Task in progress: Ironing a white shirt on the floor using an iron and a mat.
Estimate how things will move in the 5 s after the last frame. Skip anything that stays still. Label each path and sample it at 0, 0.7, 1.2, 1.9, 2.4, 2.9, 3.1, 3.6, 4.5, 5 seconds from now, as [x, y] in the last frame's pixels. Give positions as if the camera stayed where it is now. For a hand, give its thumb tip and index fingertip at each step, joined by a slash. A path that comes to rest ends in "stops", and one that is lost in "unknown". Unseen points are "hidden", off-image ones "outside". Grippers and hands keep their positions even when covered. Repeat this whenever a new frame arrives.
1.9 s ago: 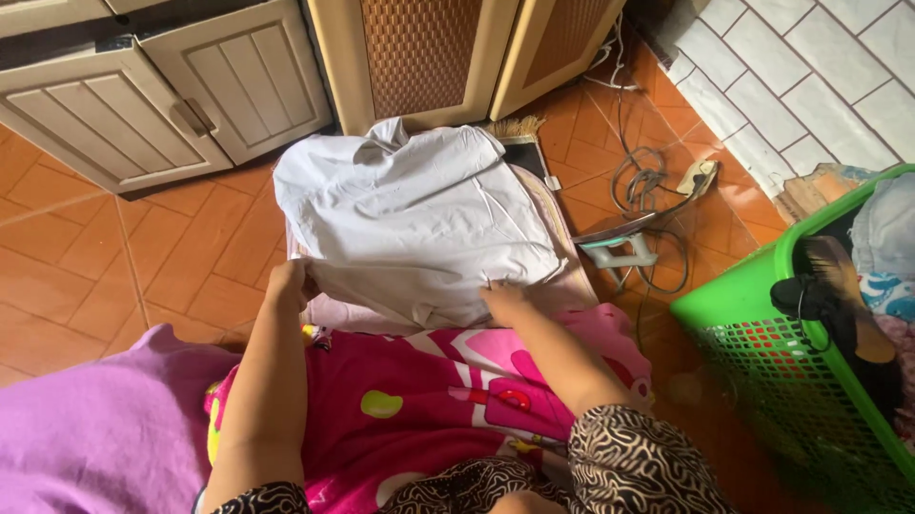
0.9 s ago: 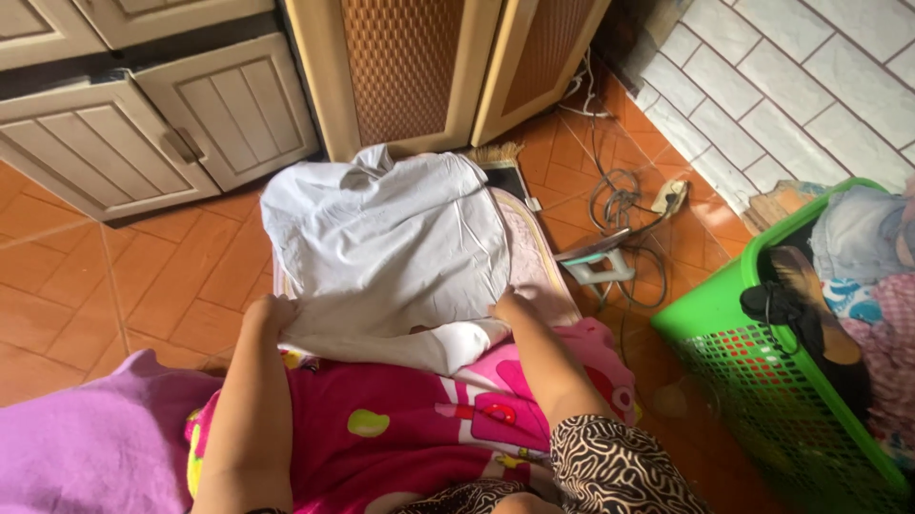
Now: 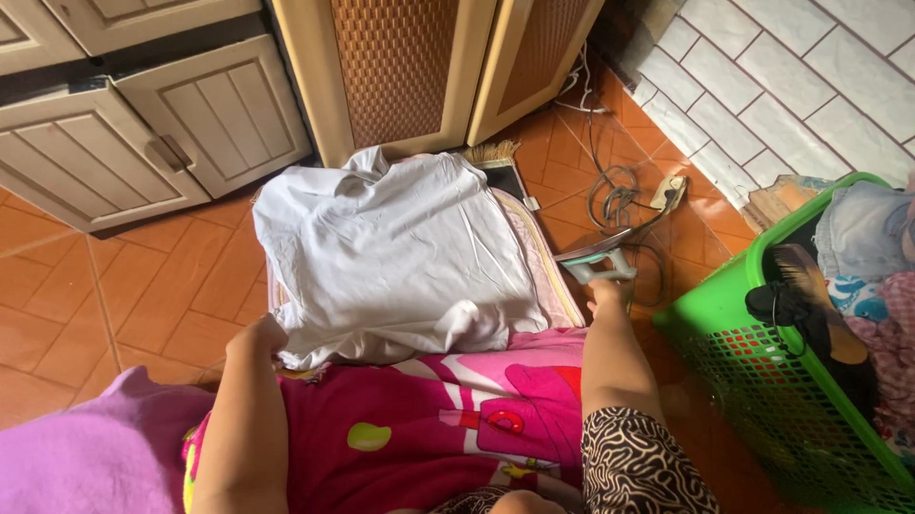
gray and teal corded iron: [598, 261] [567, 252] [442, 304] [512, 296] [487, 271] [479, 244] [482, 241] [495, 266] [491, 266] [480, 237]
left hand: [277, 336]/[277, 342] [382, 343]/[374, 324] [420, 392]/[425, 384] [329, 317]/[293, 313] [339, 324]/[304, 306] [372, 341]/[355, 288] stops
right hand: [593, 282]/[622, 271] [580, 251]/[599, 246] [432, 302]/[440, 285] [498, 275]/[520, 264] [469, 251]/[488, 245] [467, 221]/[486, 217] [469, 217]/[488, 212] [481, 249]/[502, 245] [475, 247]/[497, 241] [465, 216]/[485, 211]

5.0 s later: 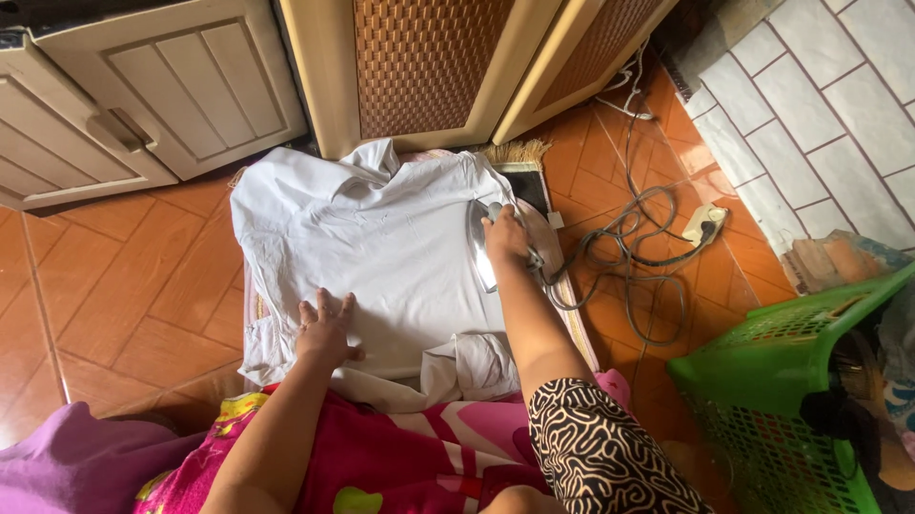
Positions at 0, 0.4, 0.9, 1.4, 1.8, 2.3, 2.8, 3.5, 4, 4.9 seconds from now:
gray and teal corded iron: [495, 243] [499, 273] [478, 313] [434, 279] [463, 259] [529, 284] [526, 326] [537, 339] [550, 299] [479, 322]
left hand: [361, 360]/[351, 292] [359, 361]/[351, 291] [365, 358]/[350, 290] [362, 357]/[344, 288] [368, 357]/[346, 288] [367, 358]/[349, 289] [371, 358]/[350, 289] [370, 355]/[348, 286] [370, 356]/[347, 288] [356, 341]/[329, 285]
right hand: [483, 219]/[507, 216] [487, 252]/[512, 248] [467, 313]/[491, 297] [414, 259]/[439, 241] [443, 243]/[468, 227] [518, 261]/[543, 254] [510, 313]/[534, 305] [525, 328]/[550, 318] [541, 273]/[569, 275] [468, 326]/[489, 310]

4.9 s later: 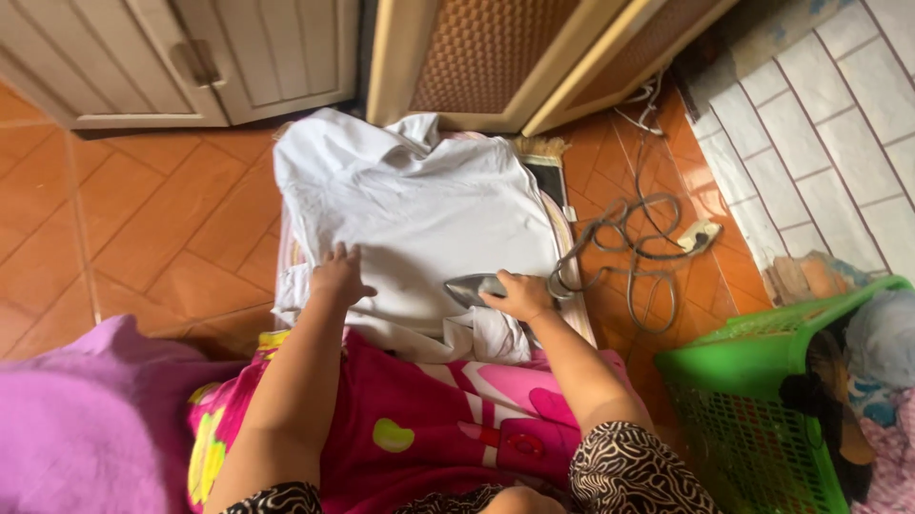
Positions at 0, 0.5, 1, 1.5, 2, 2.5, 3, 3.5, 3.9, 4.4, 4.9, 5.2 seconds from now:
gray and teal corded iron: [490, 291] [399, 280] [388, 266] [372, 268] [348, 254] [339, 257] [456, 269] [486, 264] [387, 233] [514, 230] [552, 273] [466, 286]
left hand: [373, 297]/[353, 242] [329, 261]/[298, 237] [314, 242]/[294, 217] [306, 237]/[296, 230] [280, 238]/[275, 227] [290, 237]/[282, 227] [303, 235]/[291, 224] [342, 251]/[323, 229] [342, 262]/[319, 247] [350, 267]/[334, 260] [351, 259]/[334, 260] [333, 260]/[322, 248]
right hand: [480, 294]/[501, 282] [383, 271]/[405, 254] [370, 258]/[393, 243] [342, 263]/[366, 248] [323, 243]/[350, 231] [314, 245]/[342, 235] [438, 253]/[469, 244] [467, 238]/[493, 232] [366, 219]/[393, 207] [501, 206]/[522, 199] [544, 244]/[569, 251] [450, 276]/[471, 269]

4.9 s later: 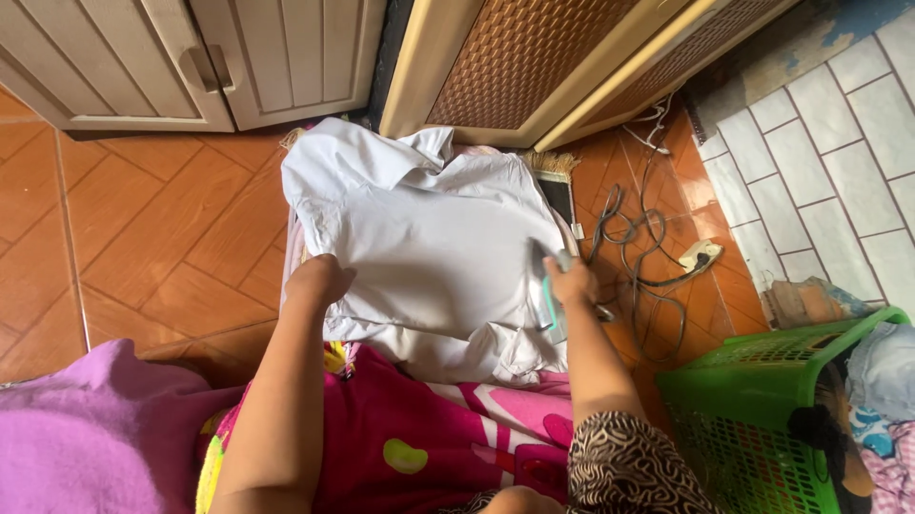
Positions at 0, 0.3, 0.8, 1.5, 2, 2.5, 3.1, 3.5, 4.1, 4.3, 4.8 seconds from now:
white long-sleeved shirt: [422, 246] [422, 246] [444, 258] [489, 269] [495, 254] [515, 324] [673, 209] [657, 219] [680, 329] [607, 300] [824, 498]
gray and teal corded iron: [553, 288] [470, 301] [530, 300] [654, 295] [644, 318] stops
left hand: [353, 272]/[334, 271] [335, 272]/[322, 258] [329, 278]/[313, 263] [363, 251]/[354, 249] [421, 297]/[434, 270] [469, 435]/[474, 418] outside outside outside [272, 80]/[249, 94] [65, 358]/[118, 309]
right hand: [545, 258]/[569, 265] [454, 290]/[475, 283] [516, 290]/[531, 281] [682, 303]/[672, 296] [678, 294]/[690, 297] [479, 386]/[482, 376] [907, 180]/outside [864, 171]/[904, 163] outside [913, 252]/[913, 246] outside

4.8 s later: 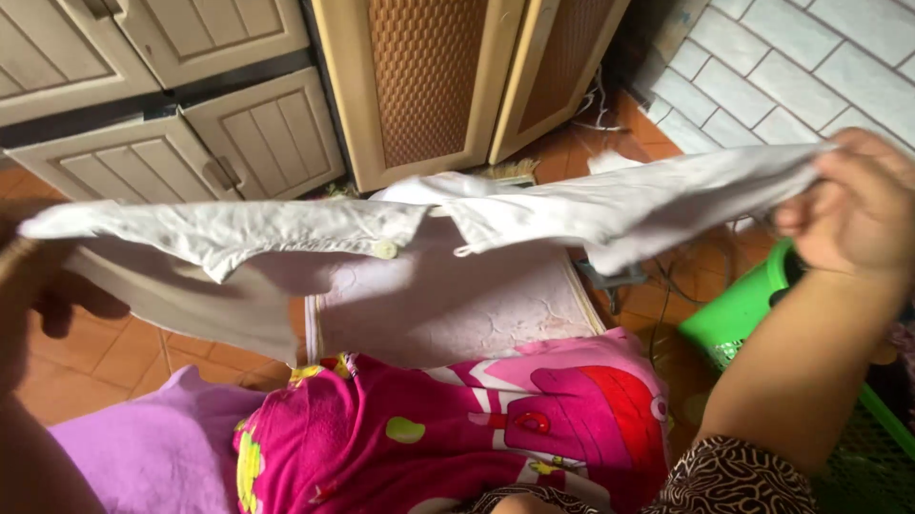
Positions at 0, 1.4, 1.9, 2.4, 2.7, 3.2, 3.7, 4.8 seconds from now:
white long-sleeved shirt: [443, 221] [411, 262] [416, 262] [407, 237] [403, 248] [384, 273] stops
gray and teal corded iron: [615, 277] [615, 277] [615, 277] [615, 277] [615, 277] [615, 277] [592, 255] [458, 258]
left hand: [88, 216]/[115, 217] [341, 304]/[330, 308] [323, 319]/[304, 308] [277, 239]/[286, 240] [280, 263]/[282, 268] [377, 301]/[361, 276] [439, 365]/[442, 339] [402, 303]/[392, 291]
right hand: [818, 156]/[815, 168] [484, 296]/[509, 270] [510, 277]/[514, 281] [549, 219]/[547, 214] [538, 244]/[540, 244] [555, 280]/[564, 286] [602, 263]/[623, 260] [459, 251]/[478, 242]

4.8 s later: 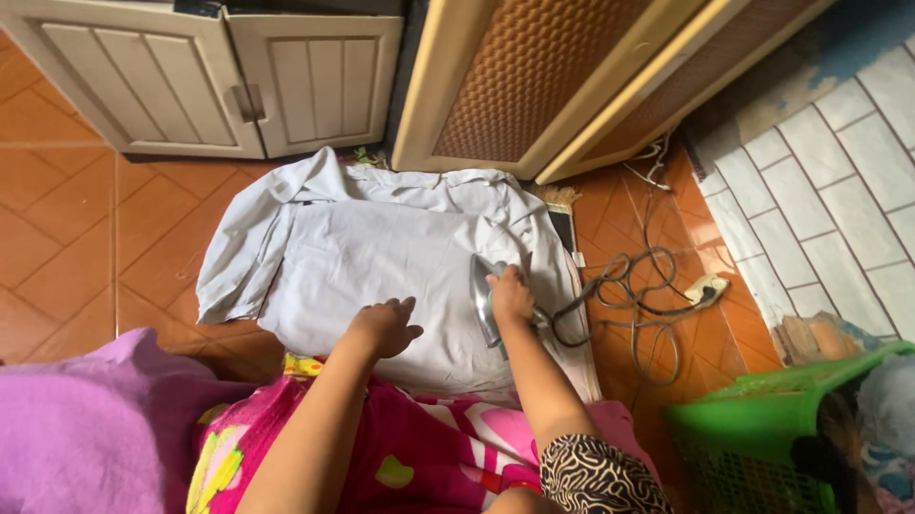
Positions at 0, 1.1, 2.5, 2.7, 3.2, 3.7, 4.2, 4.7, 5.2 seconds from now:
gray and teal corded iron: [495, 298] [456, 272] [440, 274] [433, 299] [468, 339] [503, 279] [470, 370] [456, 329] [513, 258]
right hand: [483, 277]/[505, 274] [481, 273]/[505, 271] [451, 256]/[475, 249] [452, 282]/[474, 272] [481, 335]/[502, 323] [502, 265]/[527, 258] [478, 379]/[487, 355] [450, 326]/[464, 311] [504, 248]/[529, 242]

